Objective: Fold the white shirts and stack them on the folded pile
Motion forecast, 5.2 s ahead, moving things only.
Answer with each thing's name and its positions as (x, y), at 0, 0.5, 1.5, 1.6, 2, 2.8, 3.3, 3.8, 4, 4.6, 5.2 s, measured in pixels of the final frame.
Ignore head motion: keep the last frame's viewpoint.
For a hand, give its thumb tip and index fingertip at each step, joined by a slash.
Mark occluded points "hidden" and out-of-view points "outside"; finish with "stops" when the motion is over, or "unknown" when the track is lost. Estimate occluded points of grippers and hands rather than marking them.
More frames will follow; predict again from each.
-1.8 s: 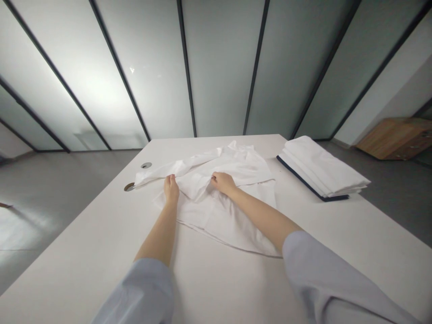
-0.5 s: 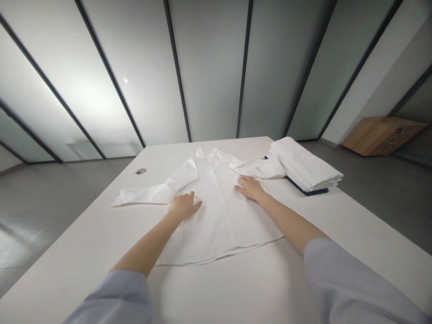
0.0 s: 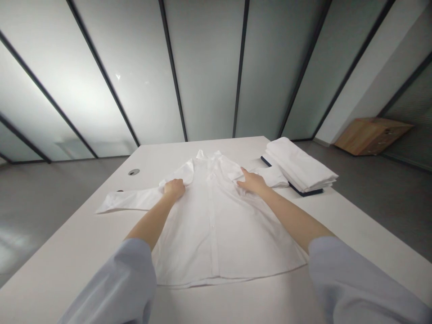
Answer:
white long-sleeved shirt: (215, 209) (211, 211) (216, 228) (216, 226) (211, 223) stops
left hand: (182, 187)/(181, 187) (146, 164)/(143, 160) (198, 192)/(192, 186) (198, 190)/(193, 181) (185, 183)/(175, 179) (200, 188)/(193, 181) (200, 186)/(193, 179) (195, 184)/(194, 183) (187, 174)/(190, 183) (162, 181)/(164, 179) (179, 192)/(171, 184)
right hand: (238, 183)/(241, 170) (253, 154)/(256, 147) (234, 187)/(234, 181) (232, 188)/(230, 179) (241, 176)/(246, 172) (267, 181)/(271, 179) (274, 143)/(272, 142) (241, 184)/(238, 181) (240, 192)/(238, 187) stops

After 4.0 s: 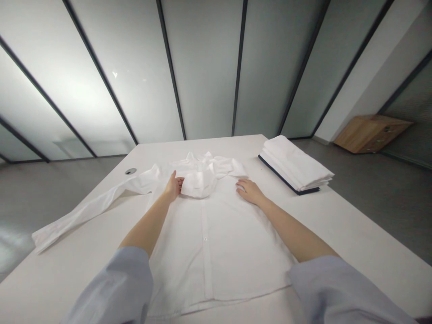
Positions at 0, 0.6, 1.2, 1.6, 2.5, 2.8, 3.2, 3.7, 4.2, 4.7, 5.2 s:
left hand: (184, 173)/(187, 182) (159, 180)/(161, 178) (176, 191)/(169, 183) (171, 184)/(169, 183) (181, 190)/(179, 182) (182, 194)/(179, 185) (183, 187)/(179, 183) (182, 189)/(180, 183) (183, 190)/(180, 182) (183, 188)/(179, 180) (184, 185)/(180, 179)
right hand: (237, 191)/(235, 186) (238, 190)/(235, 186) (238, 190)/(235, 185) (239, 190)/(235, 186) (237, 177)/(240, 176) (241, 178)/(239, 176) (237, 164)/(236, 168) unknown

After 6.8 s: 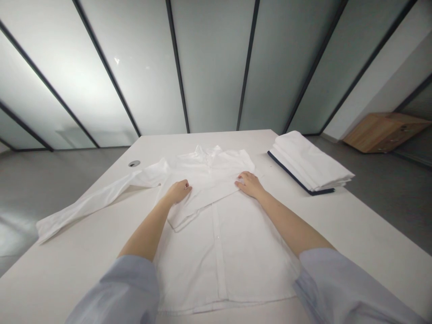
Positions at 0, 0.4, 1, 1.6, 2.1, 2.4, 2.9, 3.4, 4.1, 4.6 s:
left hand: (189, 187)/(188, 189) (201, 190)/(198, 179) (200, 190)/(198, 182) (147, 179)/(139, 177) (139, 182)/(127, 177) unknown
right hand: (237, 183)/(237, 179) (236, 183)/(236, 176) (236, 183)/(236, 176) (236, 183)/(237, 177) (237, 183)/(236, 177) (237, 183)/(236, 177) (237, 183)/(237, 177) (210, 180)/(205, 173) (251, 170)/(254, 164) (229, 185)/(228, 177)

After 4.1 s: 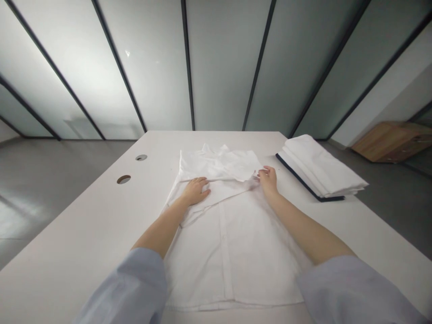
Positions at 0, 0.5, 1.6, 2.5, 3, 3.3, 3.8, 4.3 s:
white long-sleeved shirt: (224, 214) (223, 215) (224, 215) (224, 216) (223, 217) (223, 218) (223, 216) (225, 226)
left hand: (208, 190)/(209, 183) (193, 183)/(194, 173) (172, 177)/(179, 173) (187, 197)/(182, 199) (186, 205)/(183, 191) (183, 187)/(182, 178) (198, 181)/(189, 172) (202, 188)/(200, 179)
right hand: (259, 171)/(262, 166) (236, 185)/(235, 177) (269, 197)/(266, 197) (260, 196)/(256, 193) (260, 195)/(256, 192) (260, 195)/(255, 192) (256, 197)/(255, 193) (254, 191)/(255, 185)

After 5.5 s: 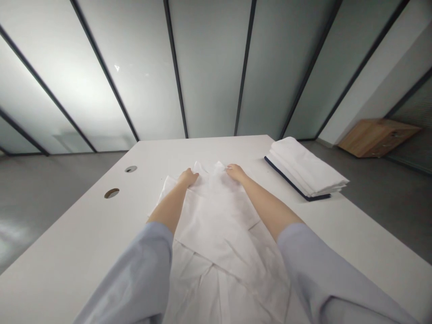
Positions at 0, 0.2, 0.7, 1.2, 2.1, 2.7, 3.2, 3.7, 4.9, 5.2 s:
white long-sleeved shirt: (217, 243) (216, 240) (217, 242) (215, 241) (216, 236) (216, 210) (215, 195) (213, 184) stops
left hand: (197, 175)/(192, 172) (197, 176)/(194, 174) (188, 178)/(192, 175) (210, 181)/(203, 172) (218, 198)/(209, 186) (211, 186)/(207, 182) (210, 194)/(202, 184) (208, 189)/(201, 186) (200, 202)/(199, 198) (202, 206)/(201, 205)
right hand: (227, 170)/(226, 170) (224, 173)/(224, 174) (233, 173)/(230, 172) (219, 180)/(225, 171) (223, 179)/(226, 170) (219, 194)/(223, 183) (221, 182)/(224, 174) (226, 196)/(228, 186) (228, 205)/(230, 205) (229, 207)/(232, 211)

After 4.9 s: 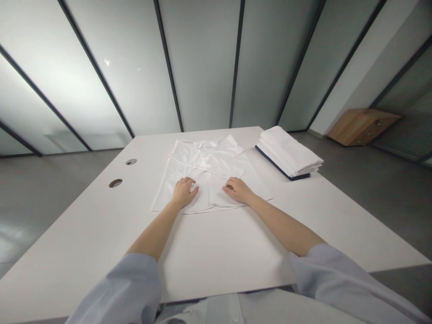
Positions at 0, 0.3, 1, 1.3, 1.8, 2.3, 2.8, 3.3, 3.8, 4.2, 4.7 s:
white long-sleeved shirt: (209, 174) (209, 173) (209, 168) (208, 168) (207, 167) (209, 163) (211, 169) (211, 171) (209, 177) (208, 178) (207, 181)
left hand: (197, 188)/(197, 184) (200, 191)/(198, 191) (208, 203)/(203, 185) (210, 206)/(207, 193) (199, 195)/(207, 191) (172, 187)/(178, 184) (158, 191)/(160, 193) (159, 150)/(160, 153) (187, 159)/(184, 152) (188, 170)/(181, 166) (174, 175)/(169, 171)
right hand: (223, 189)/(224, 189) (224, 190)/(227, 194) (219, 195)/(220, 185) (218, 203)/(219, 196) (228, 193)/(222, 193) (250, 177)/(245, 177) (266, 182)/(259, 183) (256, 137)/(253, 140) (226, 155)/(227, 148) (226, 167)/(229, 162) (234, 168)/(237, 165)

